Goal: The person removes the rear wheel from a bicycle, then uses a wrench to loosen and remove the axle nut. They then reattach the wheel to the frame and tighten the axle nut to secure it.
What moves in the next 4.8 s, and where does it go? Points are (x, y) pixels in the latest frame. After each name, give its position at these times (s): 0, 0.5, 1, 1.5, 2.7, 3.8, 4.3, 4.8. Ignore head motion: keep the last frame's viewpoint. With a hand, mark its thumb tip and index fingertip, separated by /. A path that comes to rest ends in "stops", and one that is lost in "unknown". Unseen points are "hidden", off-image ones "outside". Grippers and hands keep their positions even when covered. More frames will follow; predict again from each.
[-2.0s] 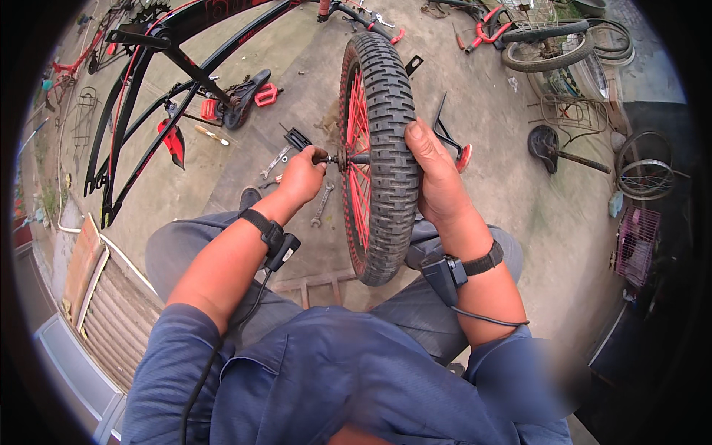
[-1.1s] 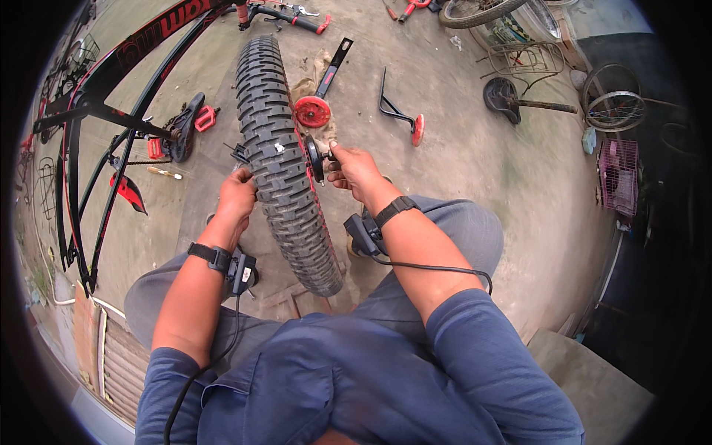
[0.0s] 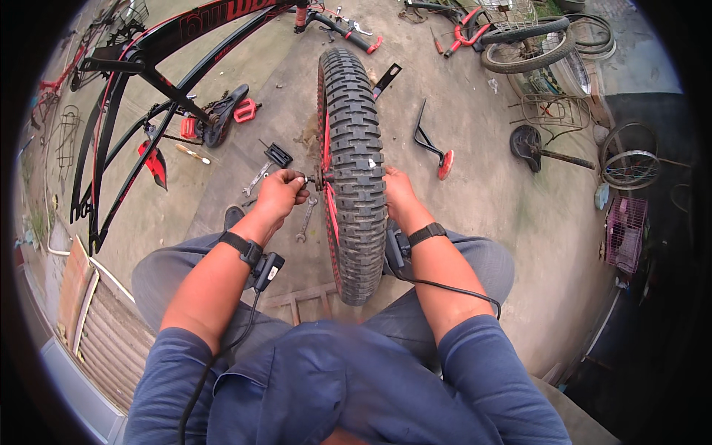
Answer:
bicycle wheel with red spokes: (352, 177) (351, 175) (352, 176) (355, 176) (358, 174) (362, 176) (367, 176) (360, 177)

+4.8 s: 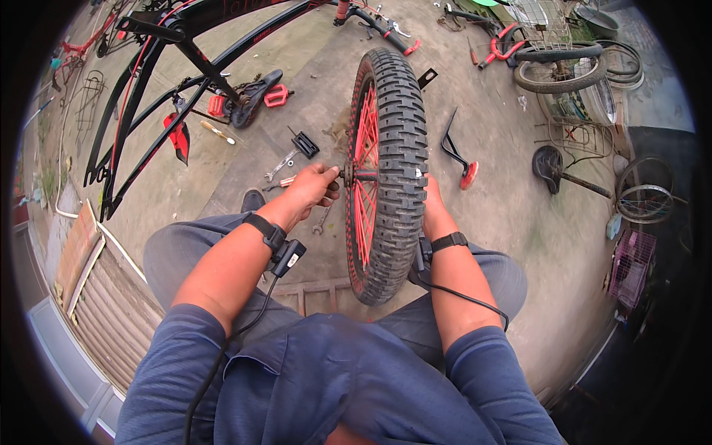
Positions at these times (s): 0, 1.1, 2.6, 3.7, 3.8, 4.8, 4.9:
bicycle wheel with red spokes: (387, 177) (389, 178) (399, 176) (397, 176) (398, 176) (348, 171) (347, 170)
left hand: (338, 170)/(337, 174) (327, 159)/(327, 161) (331, 160)/(330, 163) (334, 160)/(334, 163) (333, 161)/(333, 165) (334, 174)/(339, 166) (334, 174)/(338, 166)

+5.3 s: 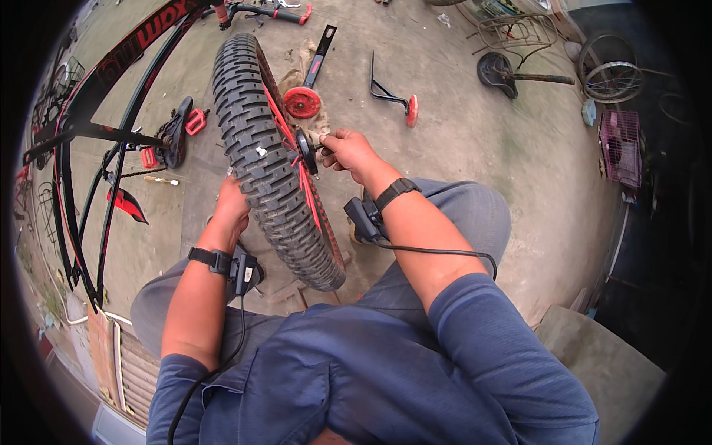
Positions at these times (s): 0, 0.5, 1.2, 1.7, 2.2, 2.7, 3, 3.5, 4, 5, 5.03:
bicycle wheel with red spokes: (274, 162) (279, 163) (292, 162) (311, 157) stops
left hand: (261, 174)/(264, 164) (257, 176)/(264, 164) (252, 164)/(258, 164) (247, 162)/(252, 164) (247, 162)/(251, 165) (243, 161)/(249, 164) (247, 162)/(252, 162) (261, 169)/(265, 173) (262, 168)/(266, 168) (268, 172)/(271, 172) (267, 172)/(270, 172)

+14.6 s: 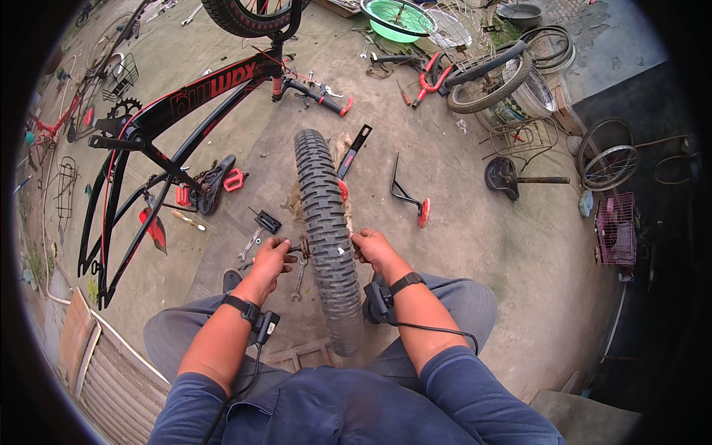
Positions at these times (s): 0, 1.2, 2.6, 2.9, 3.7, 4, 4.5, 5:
bicycle wheel with red spokes: (328, 243) (328, 242) (326, 242) (326, 243) (328, 242) (325, 243) (315, 243) (304, 243)

